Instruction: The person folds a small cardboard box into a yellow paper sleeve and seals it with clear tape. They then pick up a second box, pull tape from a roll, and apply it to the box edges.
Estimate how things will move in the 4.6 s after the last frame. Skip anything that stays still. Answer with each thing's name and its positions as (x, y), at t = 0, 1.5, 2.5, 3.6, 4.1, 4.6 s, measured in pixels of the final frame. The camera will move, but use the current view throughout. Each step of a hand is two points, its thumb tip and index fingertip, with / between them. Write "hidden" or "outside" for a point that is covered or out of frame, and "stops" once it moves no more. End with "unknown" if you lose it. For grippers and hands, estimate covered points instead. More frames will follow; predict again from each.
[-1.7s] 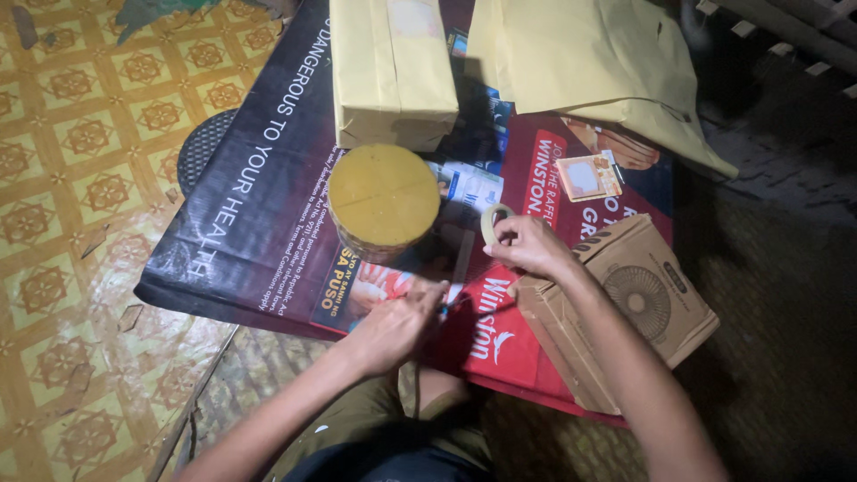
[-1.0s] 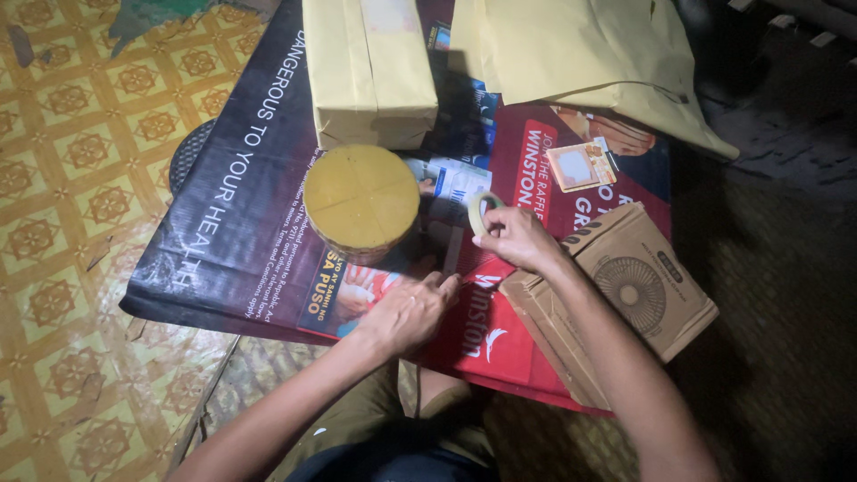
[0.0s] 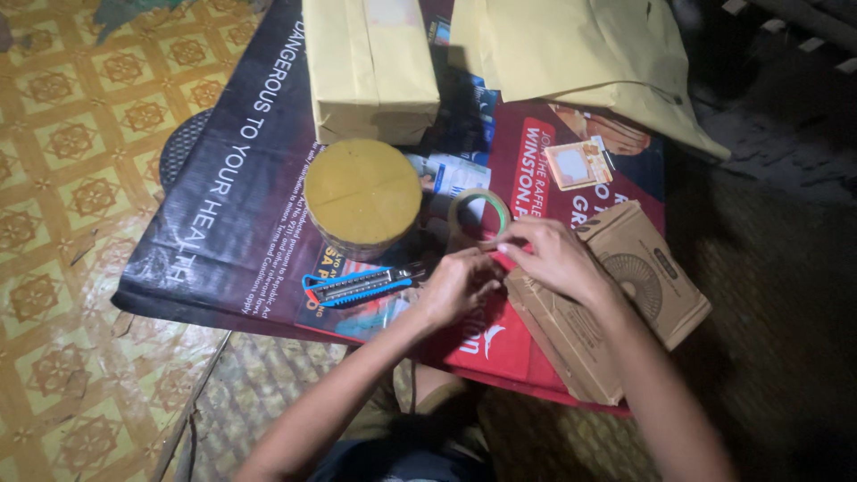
brown cardboard fan box: (616, 297) (614, 300) (617, 304) (650, 332) (643, 331) (614, 296)
left hand: (496, 285)/(497, 271) (493, 282)/(492, 274) (511, 287)/(508, 271) (531, 318)/(531, 299) (552, 373)/(571, 303) (542, 337)/(540, 286)
right hand: (504, 249)/(502, 242) (507, 285)/(515, 285) (517, 287)/(521, 271) (539, 284)/(544, 272) (581, 401)/(663, 400) (604, 384)/(649, 361)

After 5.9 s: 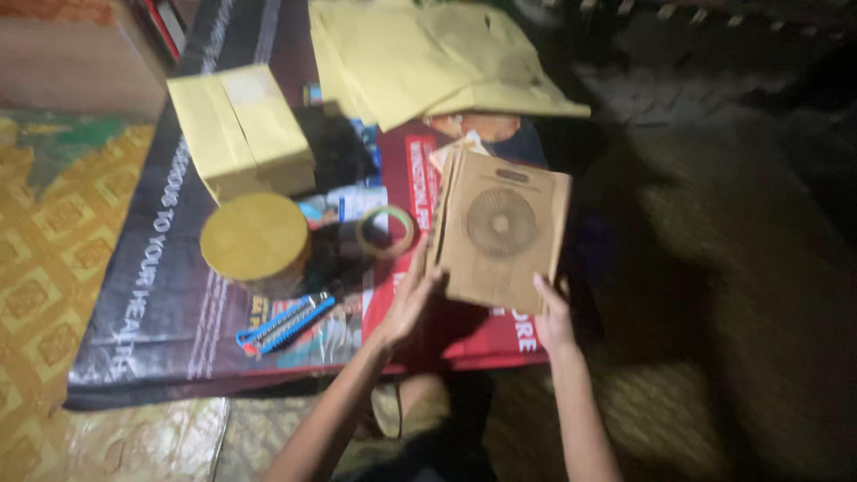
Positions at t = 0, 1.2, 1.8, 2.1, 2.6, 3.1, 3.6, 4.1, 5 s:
clear tape roll: (384, 232) (384, 232) (384, 232) (384, 232) (384, 232) (384, 232) (384, 232) (385, 230) (420, 323)
brown cardboard fan box: (501, 230) (503, 261) (509, 254) (509, 254) (509, 254) (504, 187) (488, 193) (485, 199) (485, 199)
left hand: (436, 273)/(423, 238) (444, 340)/(419, 263) (395, 310)/(385, 265) (390, 273)/(394, 251) (394, 281)/(384, 242) (456, 262)/(420, 199) (410, 249)/(403, 218) (408, 250)/(407, 229) (407, 368)/(405, 355)
right hand: (539, 273)/(538, 263) (513, 323)/(533, 300) (538, 316)/(599, 290) (492, 332)/(560, 324) (501, 322)/(553, 316) (515, 247)/(560, 221) (547, 232)/(566, 213) (532, 284)/(546, 272) (447, 322)/(441, 274)

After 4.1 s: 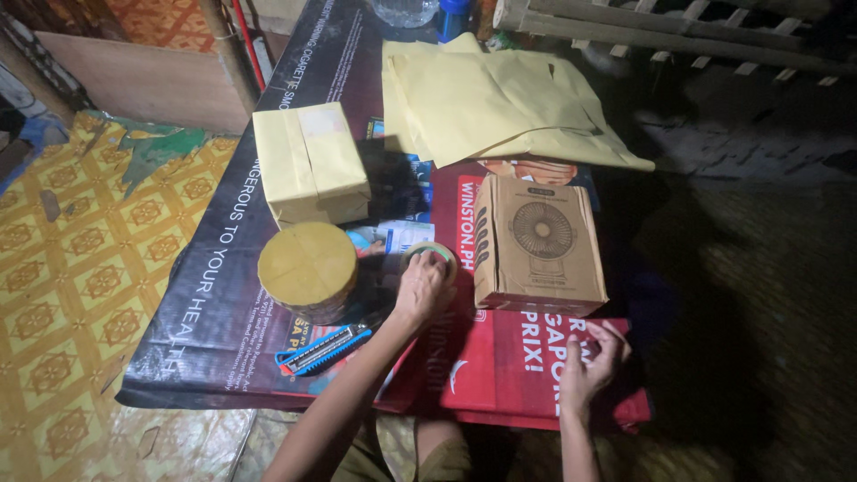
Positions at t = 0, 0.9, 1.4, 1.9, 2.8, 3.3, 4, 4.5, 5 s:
clear tape roll: (428, 262) (454, 368) (440, 375) (444, 404) (435, 392) (440, 383) (433, 381) (433, 384) (433, 389)
left hand: (448, 285)/(450, 265) (434, 414)/(435, 400) (428, 427)/(424, 409) (436, 430)/(432, 411) (425, 428)/(424, 393) (411, 425)/(422, 399) (405, 432)/(424, 399) (410, 436)/(424, 407) (409, 441)/(423, 414)
right hand: (574, 338)/(590, 328) (481, 376)/(481, 323) (468, 398)/(471, 367) (467, 399)/(450, 373) (457, 393)/(451, 373) (470, 402)/(476, 350) (446, 424)/(476, 366) (442, 430)/(472, 374) (444, 438)/(475, 381)

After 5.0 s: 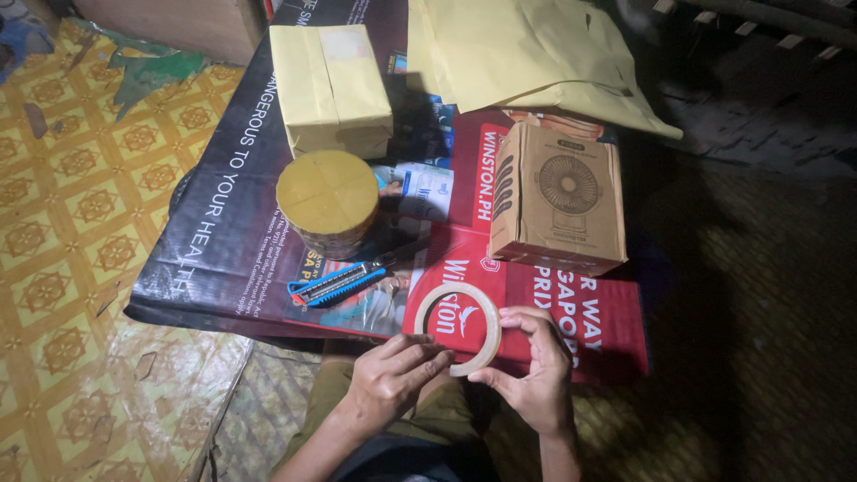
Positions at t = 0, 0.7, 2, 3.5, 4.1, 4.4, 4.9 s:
clear tape roll: (457, 328) (455, 331) (455, 333) (450, 337) (485, 332) (479, 336) (469, 341)
left hand: (433, 374)/(450, 349) (432, 378)/(447, 353) (431, 379)/(444, 357) (432, 382)/(439, 363) (442, 352)/(449, 334) (447, 335)/(458, 314) (439, 338)/(437, 328)
right hand: (467, 373)/(503, 322) (467, 377)/(503, 331) (461, 379)/(497, 344) (459, 385)/(496, 346) (476, 368)/(479, 356) (465, 375)/(480, 359) (452, 383)/(462, 363)

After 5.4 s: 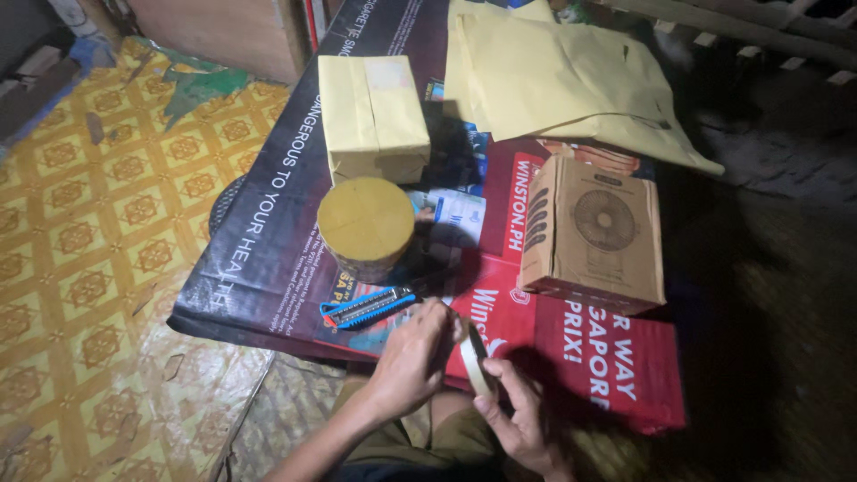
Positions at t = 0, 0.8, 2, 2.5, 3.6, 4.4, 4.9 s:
clear tape roll: (477, 361) (475, 272) (492, 354) (487, 354) (480, 380) (489, 378) (488, 382)
left hand: (442, 343)/(448, 327) (410, 230)/(411, 231) (248, 298)/(245, 296) (239, 301)/(242, 291) (437, 345)/(439, 343) (395, 353)/(401, 349) (386, 353)/(398, 333)
right hand: (476, 394)/(483, 367) (468, 280)/(460, 253) (503, 366)/(507, 305) (495, 368)/(496, 316) (476, 421)/(493, 363) (489, 409)/(505, 355) (490, 413)/(503, 361)

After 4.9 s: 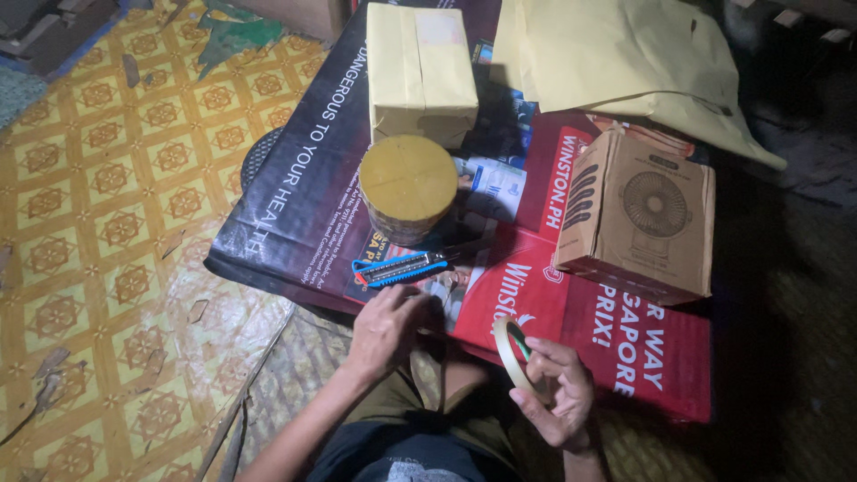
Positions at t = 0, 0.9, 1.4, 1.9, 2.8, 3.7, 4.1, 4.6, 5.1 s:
clear tape roll: (517, 359) (519, 363) (521, 364) (523, 365) (520, 365) (524, 371) (532, 373) (530, 369) (526, 366)
left hand: (414, 319)/(428, 301) (392, 300)/(387, 305) (407, 308)/(408, 298) (414, 313)/(414, 289) (413, 347)/(424, 330) (469, 346)/(471, 320) (471, 320)/(475, 320) (468, 332)/(468, 311) (470, 350)/(456, 312)
right hand: (515, 389)/(535, 340) (519, 393)/(535, 349) (520, 394)/(529, 356) (522, 392)/(530, 358) (520, 392)/(526, 361) (530, 401)/(536, 368) (538, 406)/(544, 372) (532, 399)/(537, 372) (529, 397)/(530, 378)

